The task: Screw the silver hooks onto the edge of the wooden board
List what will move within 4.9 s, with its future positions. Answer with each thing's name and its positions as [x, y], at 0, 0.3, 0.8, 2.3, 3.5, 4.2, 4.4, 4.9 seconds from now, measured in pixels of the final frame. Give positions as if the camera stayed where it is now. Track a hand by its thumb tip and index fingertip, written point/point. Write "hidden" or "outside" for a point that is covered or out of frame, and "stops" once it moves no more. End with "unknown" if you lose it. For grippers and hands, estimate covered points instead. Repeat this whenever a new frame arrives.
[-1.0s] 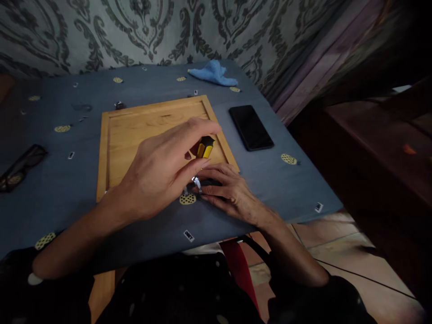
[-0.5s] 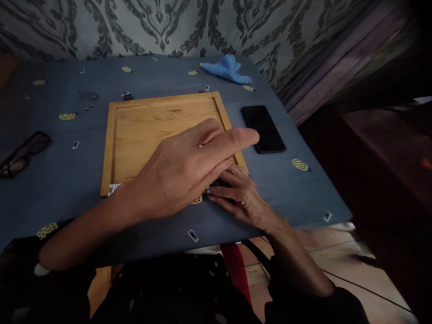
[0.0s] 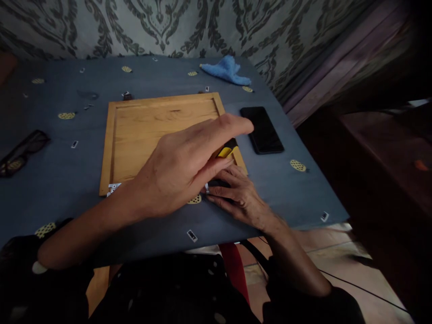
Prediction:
yellow and black screwdriver: [225, 150] [227, 153] [227, 154] [220, 153] [230, 163] [227, 159] [232, 163] [223, 159]
left hand: [222, 152]/[249, 133] [230, 156]/[241, 140] [226, 156]/[243, 142] [221, 154]/[243, 136] [231, 163]/[243, 155] [226, 159]/[247, 156] [233, 164]/[243, 156] [222, 160]/[242, 152]

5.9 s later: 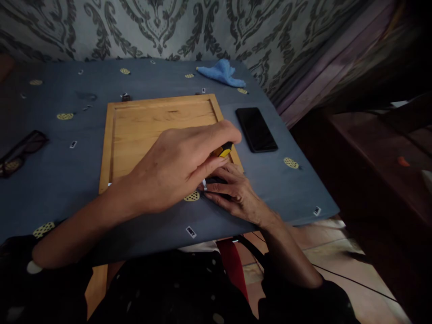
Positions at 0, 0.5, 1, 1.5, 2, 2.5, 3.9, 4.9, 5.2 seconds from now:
yellow and black screwdriver: [223, 152] [220, 148] [228, 158] [221, 153] [220, 148] [222, 151] [217, 144] [224, 153] [223, 158]
left hand: [221, 152]/[237, 150] [221, 148]/[236, 143] [230, 158]/[237, 151] [218, 153]/[235, 147] [222, 150]/[231, 145] [222, 149]/[232, 147] [216, 142]/[233, 138] [219, 150]/[232, 150] [219, 148]/[227, 157]

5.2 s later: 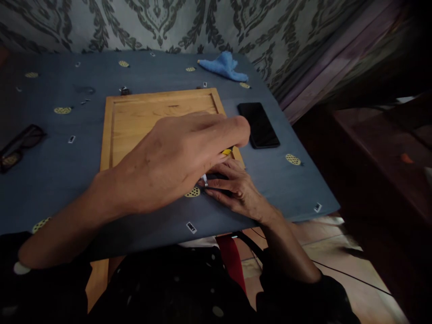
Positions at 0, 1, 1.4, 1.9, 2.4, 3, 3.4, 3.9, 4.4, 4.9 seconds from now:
yellow and black screwdriver: [226, 152] [221, 146] [221, 148] [222, 143] [222, 145] [226, 145] [222, 142] [225, 146] [238, 119] [232, 137]
left hand: [222, 141]/[230, 151] [226, 147]/[240, 136] [229, 147]/[241, 137] [225, 143]/[234, 137] [229, 147]/[237, 139] [229, 143]/[238, 145] [224, 141]/[233, 141] [226, 142]/[235, 145] unknown

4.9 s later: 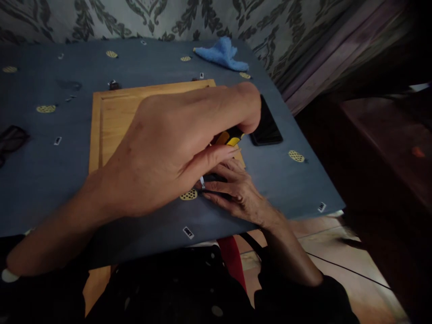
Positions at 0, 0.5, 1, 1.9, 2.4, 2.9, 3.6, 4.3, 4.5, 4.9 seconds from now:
yellow and black screwdriver: [229, 140] [231, 146] [233, 147] [233, 149] [229, 145] [225, 141] [228, 146] [226, 139] [228, 142] [229, 146]
left hand: [246, 138]/[237, 138] [239, 134]/[240, 141] [234, 148]/[249, 145] [238, 151]/[248, 145] [230, 149]/[240, 160] [240, 140]/[240, 126] [233, 145]/[237, 145] [237, 140]/[241, 139] [235, 146]/[242, 143] [234, 149]/[242, 147]

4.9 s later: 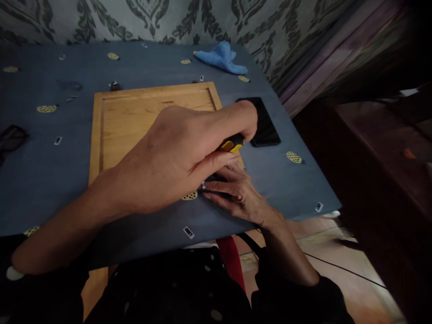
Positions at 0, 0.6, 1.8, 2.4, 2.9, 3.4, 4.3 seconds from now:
yellow and black screwdriver: [230, 146] [231, 145] [224, 131] [225, 141] [226, 143] [227, 144] [212, 133]
left hand: [235, 149]/[243, 147] [239, 145]/[234, 145] [248, 140]/[238, 122] [233, 146]/[234, 139] [231, 145]/[232, 139] [231, 152]/[233, 148] [226, 138]/[223, 131]

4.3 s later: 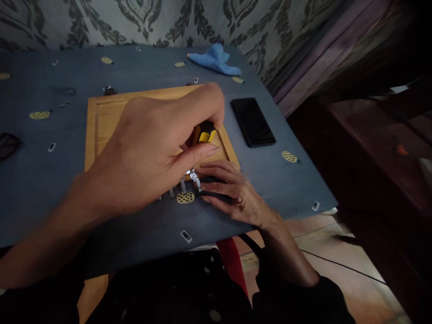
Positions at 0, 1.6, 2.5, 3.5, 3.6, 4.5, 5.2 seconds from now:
yellow and black screwdriver: [203, 137] [141, 140] stops
silver metal hook: [64, 90] [64, 90] [69, 101] [107, 113] [115, 116] [175, 152] [210, 176]
left hand: [217, 142]/[214, 135] [70, 107]/[61, 100] [67, 98]/[57, 92] [96, 103]/[100, 104] [105, 106]/[106, 107] [159, 142]/[161, 139] [196, 188]/[200, 166]

